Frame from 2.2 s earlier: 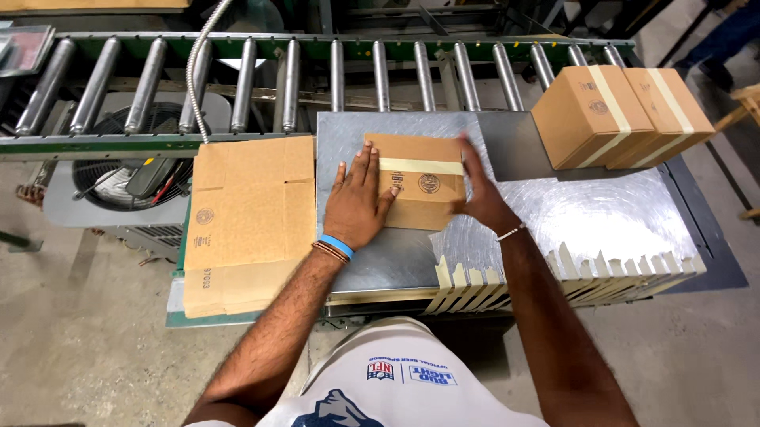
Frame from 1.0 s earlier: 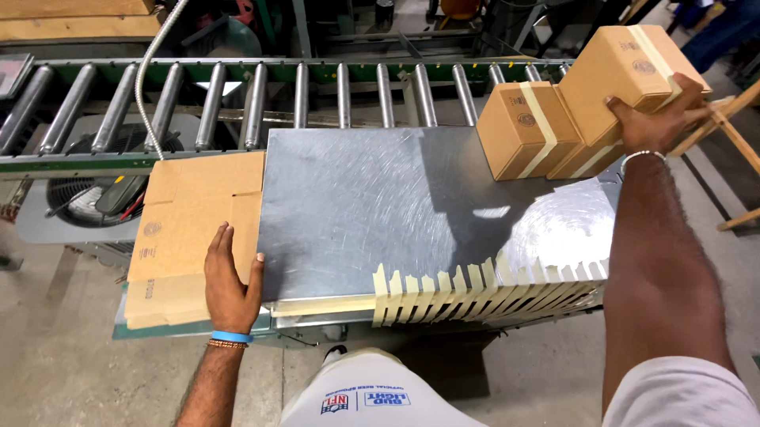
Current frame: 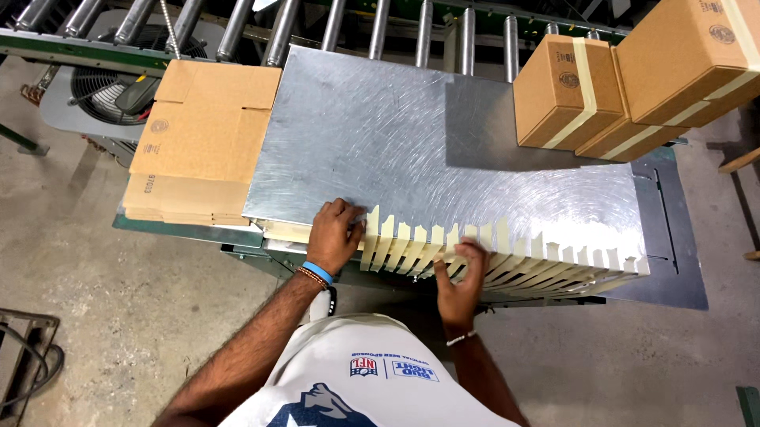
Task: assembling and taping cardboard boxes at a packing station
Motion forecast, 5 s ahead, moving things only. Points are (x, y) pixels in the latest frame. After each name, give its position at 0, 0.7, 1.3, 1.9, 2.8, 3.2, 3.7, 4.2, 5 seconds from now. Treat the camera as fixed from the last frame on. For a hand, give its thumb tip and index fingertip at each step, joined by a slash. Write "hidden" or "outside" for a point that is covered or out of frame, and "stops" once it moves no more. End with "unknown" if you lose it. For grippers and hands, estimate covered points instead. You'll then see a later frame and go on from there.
strip of masking tape: (370, 237) (371, 244) (371, 244) (371, 244) (384, 249) (368, 242) (370, 268) (364, 280) (270, 242)
left hand: (363, 224)/(363, 215) (374, 225)/(376, 208) (378, 211)/(375, 206) (377, 205)/(378, 202) (378, 239)/(377, 234) (360, 235)/(359, 229) (363, 292)/(368, 266) (362, 279)/(368, 276) (155, 165)/(123, 163)
right hand: (439, 255)/(459, 249) (442, 269)/(454, 263) (445, 275)/(456, 268) (451, 275)/(461, 267) (378, 251)/(380, 238) (377, 239)/(373, 241) (376, 273)/(375, 274) (364, 283)/(365, 291) (300, 238)/(295, 239)

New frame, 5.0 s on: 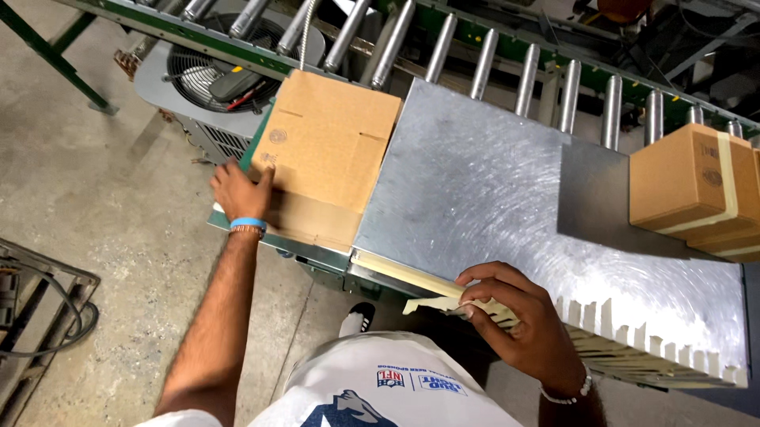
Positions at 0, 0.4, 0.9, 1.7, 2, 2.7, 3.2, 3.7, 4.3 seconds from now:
brown cardboard box with printed seal: (327, 142) (327, 139) (323, 137) (320, 102) (493, 171) (515, 176) (524, 164) (521, 163) (530, 164)
strip of masking tape: (437, 305) (430, 290) (440, 293) (665, 268) outside (719, 153) (672, 146) (679, 138) (650, 127)
left hand: (269, 168)/(238, 161) (272, 162)/(257, 156) (282, 160)/(247, 148) (215, 92)/(207, 98) (399, 146)/(402, 158) (436, 141)/(440, 160) (500, 120)/(468, 116) (506, 111)/(483, 82) (550, 120)/(521, 144)
right hand: (467, 305)/(462, 306) (462, 299)/(444, 297) (485, 322)/(462, 306) (745, 379)/outside outside (639, 176)/outside (620, 180)/(727, 137) (614, 175)/(719, 126) (648, 152)/(662, 135)

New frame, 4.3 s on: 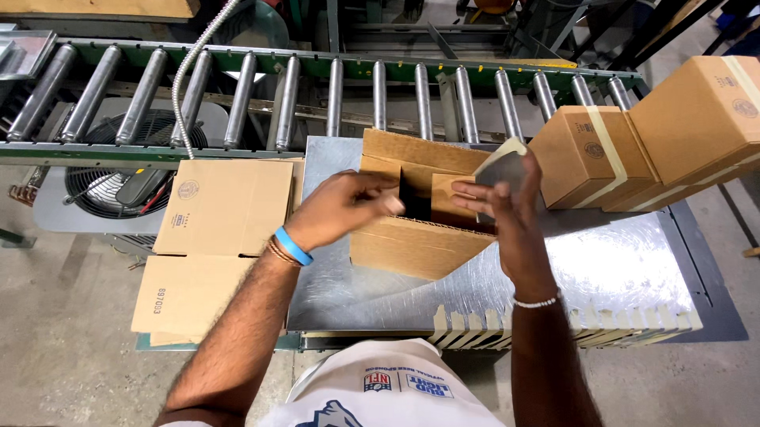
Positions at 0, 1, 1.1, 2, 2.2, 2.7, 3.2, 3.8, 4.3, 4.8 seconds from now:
brown cardboard box with printed seal: (422, 205) (415, 214) stops
strip of masking tape: (499, 155) (509, 149) (498, 154) (455, 121) (451, 119) (459, 116) (431, 113) (443, 154) (460, 162) (455, 162)
left hand: (398, 186)/(397, 201) (393, 201)/(388, 176) (391, 206)/(389, 178) (402, 152)/(399, 149) (441, 125)/(450, 105) (439, 132)/(436, 116) (365, 113)/(376, 99) (391, 182)/(398, 166) (427, 179)/(431, 168) (394, 183)/(402, 164)
right hand: (498, 186)/(517, 153) (431, 206)/(533, 144) (433, 205)/(524, 144) (425, 197)/(484, 118) (425, 196)/(477, 120) (435, 186)/(492, 118) (442, 181)/(509, 125) (443, 167)/(525, 126) (489, 150)/(531, 129) (456, 165)/(521, 138)

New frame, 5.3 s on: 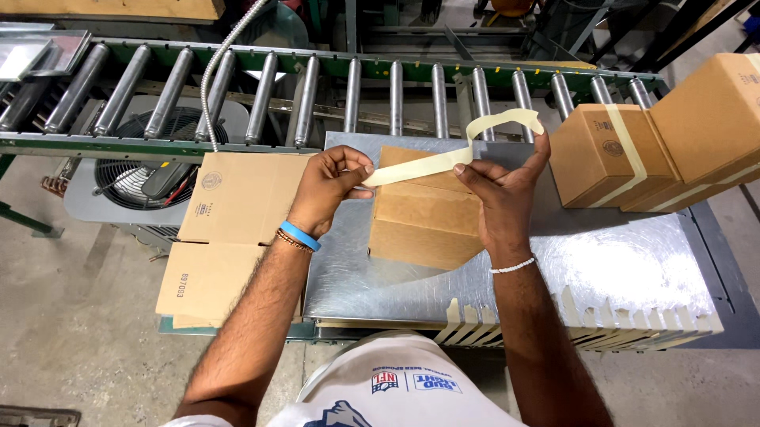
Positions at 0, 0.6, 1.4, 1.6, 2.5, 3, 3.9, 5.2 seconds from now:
strip of masking tape: (461, 154) (454, 158) (443, 143) (443, 145) (441, 163) (483, 166) (482, 182) (454, 188)
left hand: (373, 171)/(371, 164) (370, 169)/(366, 156) (376, 172)/(373, 177) (372, 172)/(367, 178) (399, 207)/(398, 156) (395, 206)/(397, 156) (410, 203)/(400, 156) (408, 201)/(397, 155)
right hand: (461, 169)/(534, 133) (461, 167)/(527, 128) (459, 165)/(523, 123) (460, 165)/(523, 125) (463, 154)/(510, 111) (524, 179)/(596, 155) (572, 177)/(581, 190) (478, 219)/(481, 224)

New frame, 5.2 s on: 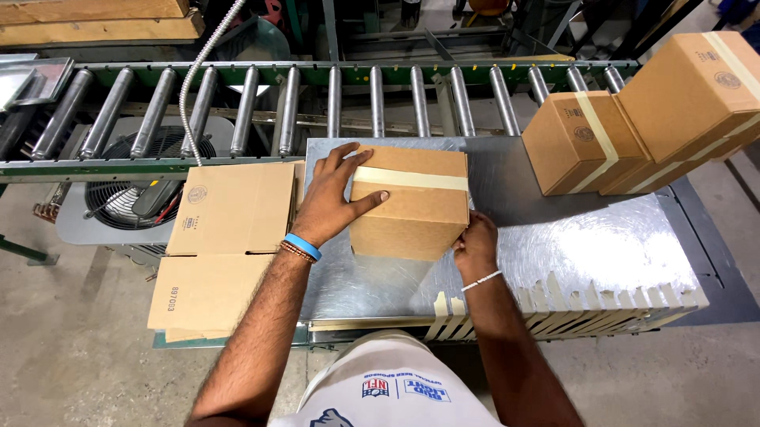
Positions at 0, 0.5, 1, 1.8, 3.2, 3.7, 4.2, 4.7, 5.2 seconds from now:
strip of masking tape: (433, 181) (433, 180) (458, 157) (444, 122) (445, 181) (435, 181) (433, 182) (437, 183) (418, 181)
left hand: (386, 196)/(372, 153) (384, 195)/(380, 156) (385, 196)/(379, 159) (387, 197)/(376, 159) (386, 197)/(376, 161) (383, 198)/(354, 163) (378, 195)/(362, 185) (427, 217)/(410, 190) (476, 220)/(457, 188)
right hand: (461, 211)/(464, 216) (475, 210)/(474, 210) (563, 136)/(577, 148) (539, 61)/(545, 74) (531, 181)/(543, 192) (472, 214)/(484, 220) (461, 216)/(468, 220) stops

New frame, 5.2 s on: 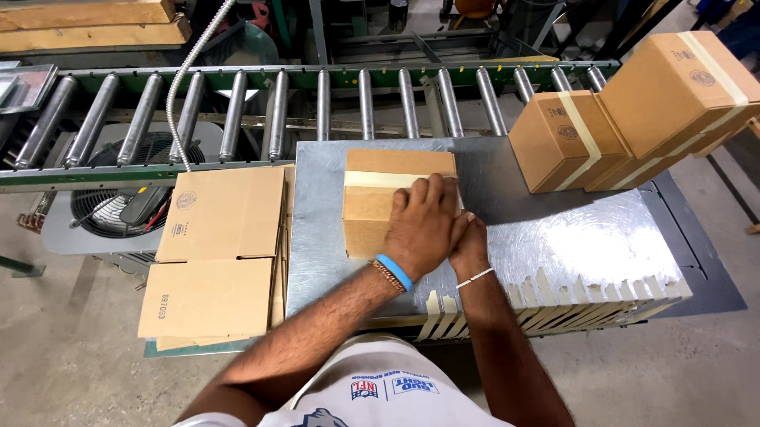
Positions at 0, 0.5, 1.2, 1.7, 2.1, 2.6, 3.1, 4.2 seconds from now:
strip of masking tape: (410, 180) (425, 182) (422, 183) (422, 182) (423, 180) (421, 178) (418, 179) hidden
left hand: (467, 216)/(448, 185) (419, 215)/(393, 178) (383, 205)/(339, 170) (372, 202)/(356, 156) (376, 200)/(368, 168) (374, 199)/(368, 168) (364, 187)/(329, 160) (388, 216)/(377, 236)
right hand: (454, 214)/(454, 217) (456, 210)/(455, 216) (453, 212)/(455, 217) (455, 213)/(456, 217) (448, 217)/(448, 220) (462, 182)/(460, 194) (467, 195)/(459, 199) (418, 226)/(425, 198)

